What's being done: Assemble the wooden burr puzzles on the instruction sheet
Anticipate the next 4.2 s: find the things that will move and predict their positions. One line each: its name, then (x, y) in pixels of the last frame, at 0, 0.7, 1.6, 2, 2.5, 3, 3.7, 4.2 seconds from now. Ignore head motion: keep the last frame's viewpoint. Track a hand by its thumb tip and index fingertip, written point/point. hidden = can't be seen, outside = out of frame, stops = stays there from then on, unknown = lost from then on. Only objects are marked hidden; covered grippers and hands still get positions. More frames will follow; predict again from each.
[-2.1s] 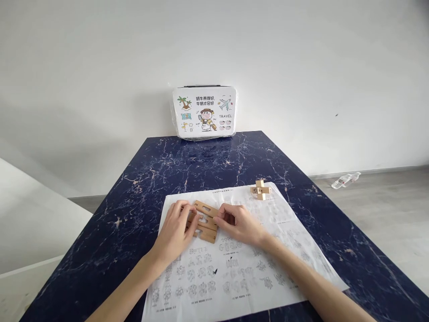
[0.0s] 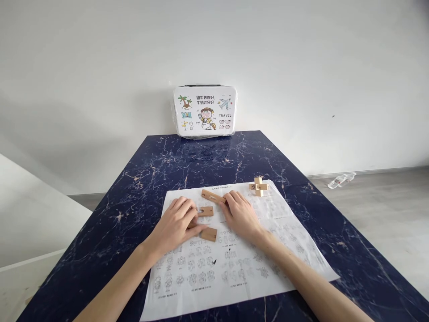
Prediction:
flat wooden piece with notched slot: (202, 212) (205, 213) (205, 213) (205, 213) (205, 213) (205, 213) (205, 211) (212, 193)
flat wooden piece with straight slot: (214, 198) (216, 188) (215, 190) (210, 195) (206, 199) (201, 196) (192, 192) (194, 192)
flat wooden piece with notched slot: (205, 233) (203, 205) (205, 201) (204, 201) (205, 200) (200, 198) (192, 194) (196, 195)
left hand: (206, 224)/(196, 225) (193, 202)/(199, 211) (201, 206)/(206, 211) (202, 207)/(207, 212) (203, 207)/(208, 213) (199, 205)/(203, 210) (193, 201)/(195, 206) (195, 202)/(199, 207)
right hand: (222, 202)/(224, 208) (225, 196)/(223, 203) (225, 202)/(219, 197) (221, 206)/(214, 202) (218, 209)/(212, 205) (211, 215)/(209, 203) (217, 209)/(212, 211) (223, 197)/(217, 200)

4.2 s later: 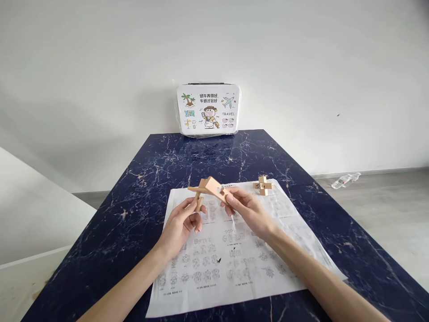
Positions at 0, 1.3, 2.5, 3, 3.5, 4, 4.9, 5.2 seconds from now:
flat wooden piece with notched slot: (218, 191) (207, 206) (244, 177) (248, 177) stops
flat wooden piece with straight slot: (199, 190) (208, 209) (244, 178) (248, 178) stops
flat wooden piece with notched slot: (200, 192) (207, 210) (245, 178) (249, 178) stops
left hand: (200, 200)/(203, 205) (204, 206)/(205, 225) (201, 199)/(200, 210) (204, 203)/(205, 214) stops
right hand: (228, 194)/(222, 198) (219, 209)/(220, 210) (243, 182)/(244, 184) (217, 205)/(219, 212) (217, 204)/(219, 212) (218, 204)/(220, 211) (227, 191)/(239, 213) (232, 188)/(244, 209)

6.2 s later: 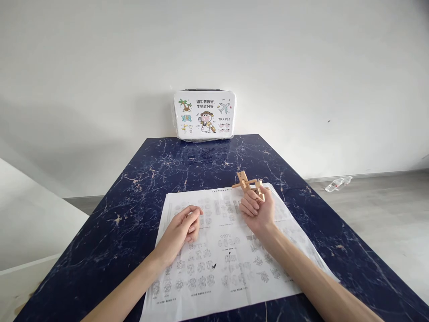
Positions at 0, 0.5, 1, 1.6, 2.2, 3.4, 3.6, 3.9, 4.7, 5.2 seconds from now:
pale wooden block burr puzzle: (259, 189) (259, 188) (255, 184) (208, 223) (205, 215) (201, 214) (202, 215) (204, 216) (206, 226) (206, 226)
left hand: (201, 208)/(201, 219) (201, 208)/(201, 219) (201, 208)/(201, 220) (204, 227)/(214, 206) (210, 228)/(212, 207) (210, 221)/(205, 214) (210, 222)/(204, 216) (212, 226)/(204, 211) (216, 239)/(215, 224) (215, 239)/(213, 225)
right hand: (257, 185)/(259, 200) (255, 183)/(255, 193) (249, 184)/(244, 203) (209, 238)/(228, 244) (209, 228)/(216, 234) (211, 220)/(209, 222) (214, 217)/(211, 217) (213, 223)/(211, 218) (216, 237)/(201, 206) (218, 234)/(204, 210)

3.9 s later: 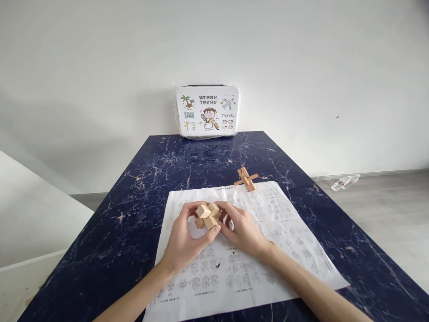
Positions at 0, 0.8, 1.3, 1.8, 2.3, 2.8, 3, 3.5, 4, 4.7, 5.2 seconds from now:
pale wooden block burr puzzle: (208, 216) (210, 224) (211, 223) (227, 199) (221, 208) (217, 214) (217, 216) (218, 221) (227, 206) (233, 196) (221, 206)
left hand: (216, 225)/(207, 209) (219, 238)/(219, 223) (218, 238)/(216, 223) (215, 228)/(207, 212) (198, 211)/(192, 199) (204, 212)/(206, 234) (207, 214)/(207, 235) (214, 222)/(210, 243) (202, 213)/(201, 210) (232, 258)/(237, 223) (211, 222)/(216, 208)
right hand: (216, 222)/(214, 216) (220, 236)/(205, 204) (221, 232)/(208, 209) (218, 214)/(226, 188) (212, 225)/(216, 197) (209, 236)/(211, 201) (209, 236)/(210, 203) (216, 254)/(206, 211) (218, 208)/(221, 198) (223, 203)/(228, 191) (213, 219)/(219, 200)

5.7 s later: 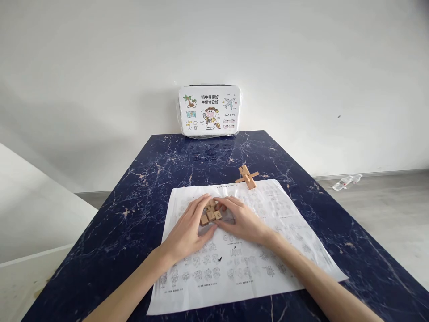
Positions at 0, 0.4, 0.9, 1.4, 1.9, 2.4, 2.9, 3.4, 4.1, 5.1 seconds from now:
flat wooden piece with notched slot: (247, 177) (247, 177) (247, 177) (247, 177) (247, 173) (245, 174) (242, 174) (228, 190) (210, 210) (212, 210)
flat wooden piece with straight slot: (247, 177) (247, 177) (247, 177) (247, 177) (247, 175) (245, 177) (244, 175) (229, 192) (208, 217) (209, 217)
flat wooden piece with notched slot: (248, 178) (248, 178) (248, 178) (248, 178) (248, 175) (245, 176) (243, 175) (229, 191) (211, 220) (213, 220)
pale wooden block burr puzzle: (211, 213) (199, 211) (180, 197) (173, 200) stops
left hand: (215, 225)/(214, 196) (206, 212)/(206, 196) (198, 202)/(191, 181) (213, 220)/(217, 213) (210, 218)/(215, 213) (211, 219)/(216, 213) (211, 219)/(216, 214) (213, 220)/(210, 198) (220, 239)/(213, 197) (220, 240)/(215, 201)
right hand: (219, 221)/(210, 200) (222, 217)/(210, 199) (221, 214)/(211, 205) (232, 194)/(239, 179) (236, 189)/(247, 176) (237, 189)/(246, 174) (239, 188)/(242, 174) (239, 183)/(238, 197) (221, 209)/(218, 212) (217, 211)/(221, 216)

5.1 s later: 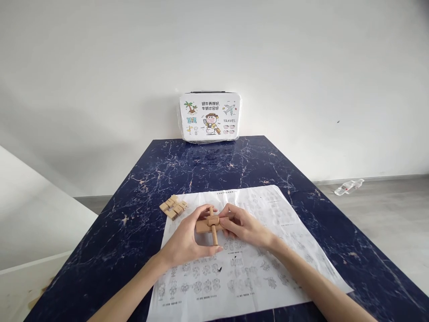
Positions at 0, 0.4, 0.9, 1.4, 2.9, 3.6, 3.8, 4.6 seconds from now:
flat wooden piece with notched slot: (213, 220) (212, 220) (213, 219) (214, 216) hidden hidden hidden (222, 210)
flat wooden piece with straight slot: (210, 226) (209, 226) (209, 226) (209, 227) (214, 221) (219, 212) (224, 211) (228, 199)
left hand: (221, 250)/(216, 209) (222, 250)/(215, 209) (224, 254)/(215, 210) (225, 255)/(216, 212) (225, 259)/(216, 207) (228, 259)/(219, 206) (212, 232)/(223, 210) (210, 222)/(215, 235)
right hand: (217, 219)/(222, 224) (217, 218)/(220, 223) (218, 216)/(221, 221) (227, 209)/(224, 214) (220, 219)/(225, 227) (223, 213)/(228, 222) (224, 212)/(230, 222) (233, 199)/(235, 200)

